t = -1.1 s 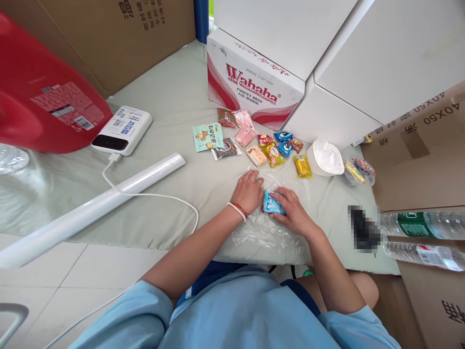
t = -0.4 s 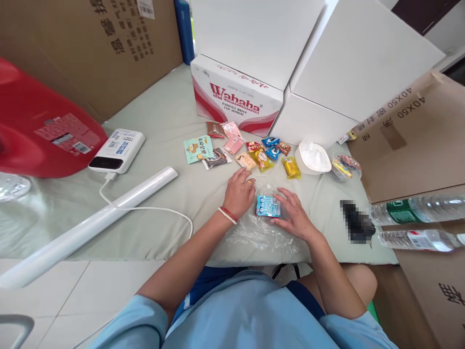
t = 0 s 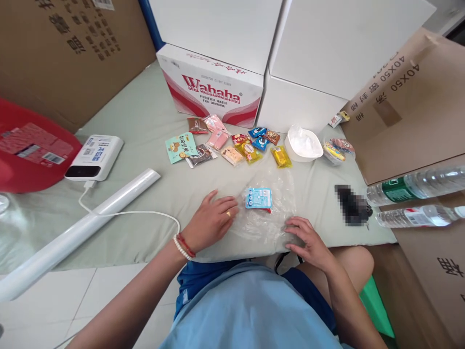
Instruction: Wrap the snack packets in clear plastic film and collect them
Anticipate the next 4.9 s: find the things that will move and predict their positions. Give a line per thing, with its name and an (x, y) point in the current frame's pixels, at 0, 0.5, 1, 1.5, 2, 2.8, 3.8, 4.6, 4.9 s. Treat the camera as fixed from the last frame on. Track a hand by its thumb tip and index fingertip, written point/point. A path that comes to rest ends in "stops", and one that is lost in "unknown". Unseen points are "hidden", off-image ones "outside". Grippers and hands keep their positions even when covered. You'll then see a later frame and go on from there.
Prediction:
clear plastic film sheet: (262, 211) (262, 211) (260, 205) (260, 198) (258, 190) (262, 189) (259, 191) (258, 194) (258, 196)
left hand: (230, 214)/(238, 212) (224, 218)/(253, 214) (210, 226)/(236, 211) (227, 207)/(224, 214) (225, 191)/(221, 200) (259, 203)/(263, 192) (258, 203)/(261, 198) (238, 187)/(227, 176) (243, 195)/(244, 195)
right hand: (288, 241)/(285, 232) (292, 232)/(286, 233) (295, 216)/(291, 216) (292, 199)/(292, 202) (290, 190)/(294, 200) (300, 203)/(298, 194) (262, 181)/(259, 182) (263, 208)/(252, 201) (259, 211)/(250, 204)

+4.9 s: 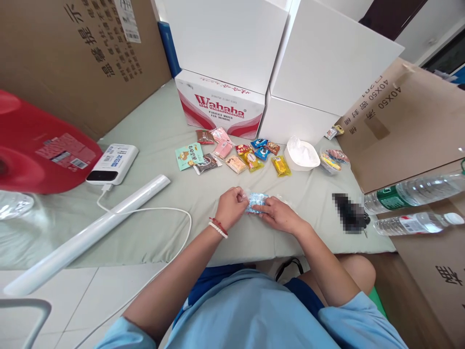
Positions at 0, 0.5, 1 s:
clear plastic film sheet: (259, 203) (268, 205) (269, 206)
left hand: (245, 201)/(247, 201) (265, 216)/(266, 203) (263, 218)/(266, 203)
right hand: (261, 216)/(252, 209) (283, 201)/(279, 205) (281, 205)/(283, 206)

